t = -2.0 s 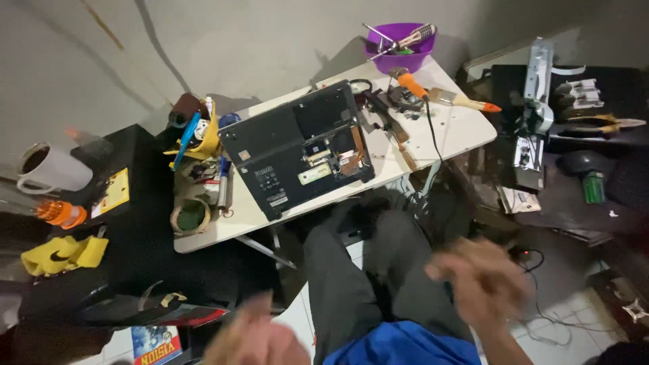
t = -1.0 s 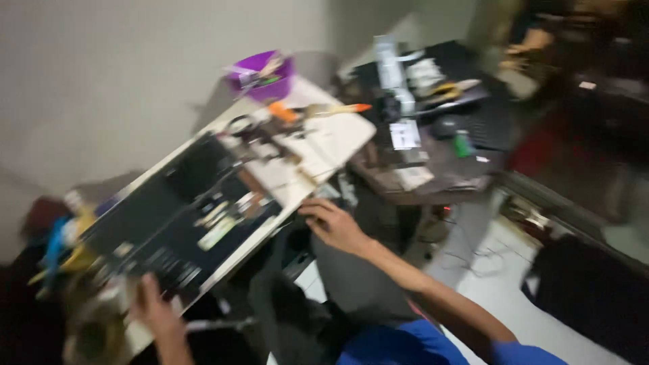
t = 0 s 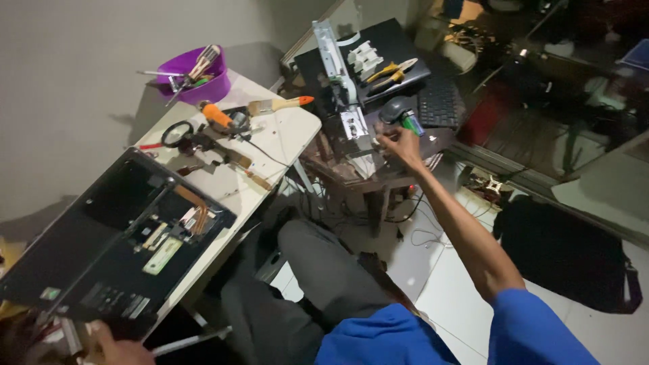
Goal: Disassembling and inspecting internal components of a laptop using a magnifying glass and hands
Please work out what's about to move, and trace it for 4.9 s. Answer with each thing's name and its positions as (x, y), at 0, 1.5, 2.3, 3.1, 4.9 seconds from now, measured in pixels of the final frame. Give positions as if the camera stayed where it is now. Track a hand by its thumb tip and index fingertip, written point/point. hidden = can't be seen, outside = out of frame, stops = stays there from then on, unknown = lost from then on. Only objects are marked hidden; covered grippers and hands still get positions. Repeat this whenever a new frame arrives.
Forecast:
black laptop with exposed internals: (120, 243) (129, 238) (136, 236) (141, 234) (141, 240)
large gray vented cover panel: (390, 152) (325, 188) (277, 287) (279, 291) (374, 153)
left hand: (91, 324)/(107, 331) (97, 322)/(100, 335) (97, 310)/(111, 309) (104, 313)/(116, 305) (106, 315)/(116, 309)
right hand: (378, 137)/(383, 135) (348, 182)/(347, 176) (303, 274)/(301, 269) (304, 272)/(303, 271) (412, 157)/(414, 163)

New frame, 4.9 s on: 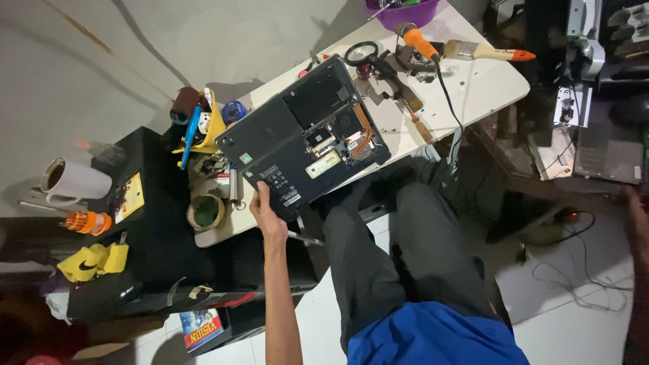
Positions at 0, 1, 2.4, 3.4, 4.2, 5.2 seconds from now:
right hand: (629, 182)/(624, 189) (381, 136)/(374, 130) (381, 138)/(374, 126) (380, 138)/(368, 129) (382, 143)/(372, 133) (377, 139)/(368, 135)

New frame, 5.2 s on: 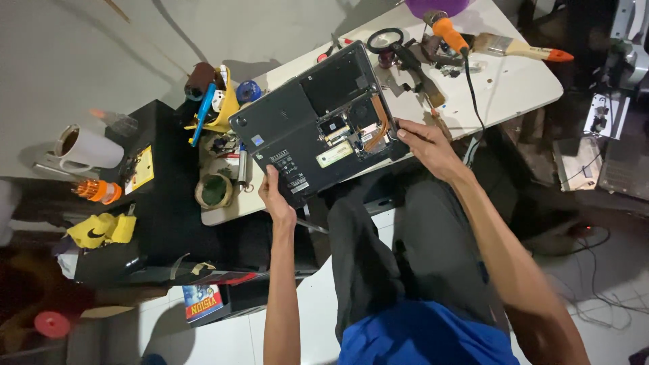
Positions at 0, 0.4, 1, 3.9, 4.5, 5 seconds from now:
black laptop with exposed internals: (317, 124) (318, 122) (305, 128) (316, 130) (313, 129) (320, 124)
left hand: (269, 171)/(275, 168) (272, 170)/(277, 164) (261, 168)/(257, 175) unknown
right hand: (398, 128)/(389, 123) (396, 126)/(387, 135) (393, 132)/(389, 122) (403, 140)/(397, 123) (400, 140)/(395, 122) (397, 139)/(394, 122)

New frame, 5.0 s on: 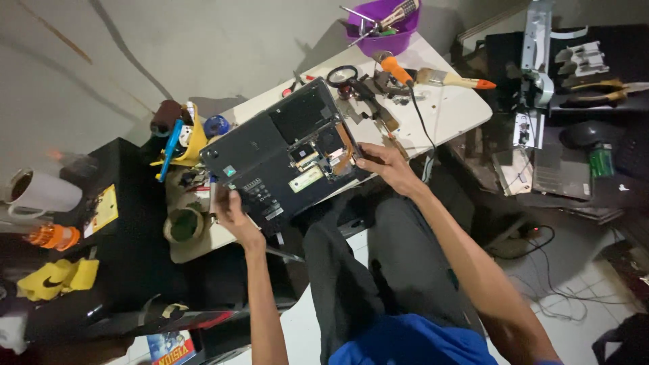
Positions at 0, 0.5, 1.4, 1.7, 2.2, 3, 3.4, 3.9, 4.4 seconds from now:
left hand: (234, 189)/(220, 186) (236, 189)/(236, 180) (238, 189)/(239, 182) (238, 190)/(238, 183) (239, 193)/(237, 185) (237, 197)/(239, 186) (238, 196)/(238, 186) (233, 197)/(237, 188) (228, 198)/(224, 187)
right hand: (356, 161)/(352, 146) (359, 162)/(355, 146) (358, 160)/(352, 146) (365, 157)/(357, 149) (362, 155)/(356, 147) (364, 162)/(359, 147) (362, 164)/(358, 146) (412, 182)/(408, 166) (555, 196)/(556, 189)

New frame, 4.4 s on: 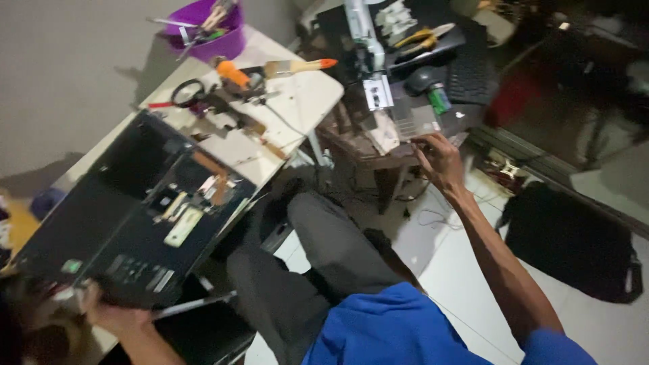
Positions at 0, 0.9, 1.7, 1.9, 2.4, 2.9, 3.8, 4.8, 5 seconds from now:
small black cover panel with silver lining: (382, 133) (382, 133) (382, 133) (382, 133) (382, 130) (382, 130) (446, 105) (414, 96) (358, 123)
left hand: (98, 287)/(87, 277) (98, 284)/(91, 262) (98, 288)/(92, 280) (102, 286)/(90, 272) (101, 285)/(91, 268) (101, 284)/(92, 263) (102, 281)/(84, 253) (93, 267)/(95, 257) (92, 256)/(98, 252)
right hand: (413, 147)/(412, 140) (389, 145)/(394, 133) (401, 126)/(402, 118) (386, 156)/(388, 142) (385, 153)/(384, 146) (389, 145)/(392, 140) (466, 113)/(469, 112) (448, 91)/(449, 91) (389, 106)/(389, 107)

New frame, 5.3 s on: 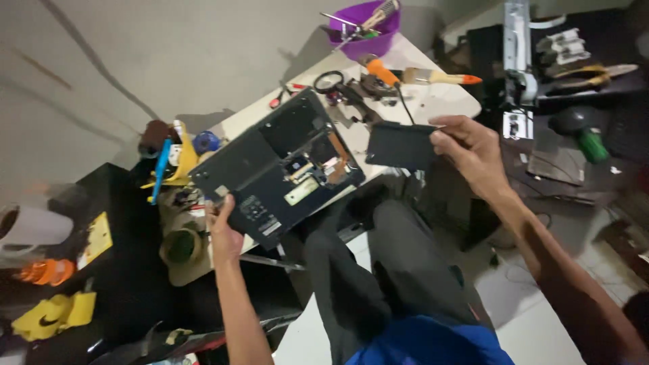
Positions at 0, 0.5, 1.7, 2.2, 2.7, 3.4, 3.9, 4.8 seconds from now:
small black cover panel with silver lining: (402, 145) (326, 121) (370, 127) (376, 128) (367, 128) stops
left hand: (230, 194)/(222, 188) (230, 196)/(221, 190) (222, 200)/(216, 197) (221, 202)/(215, 199) (223, 190)/(215, 189) (226, 190)/(216, 177) (261, 234)/(252, 228) (255, 227)/(238, 220)
right hand: (434, 137)/(435, 122) (356, 108)/(352, 99) (382, 135)/(387, 121) (390, 128)/(390, 117) (371, 145)/(372, 122) (342, 156)/(340, 141) (344, 153)/(341, 141) (339, 151)/(337, 140)

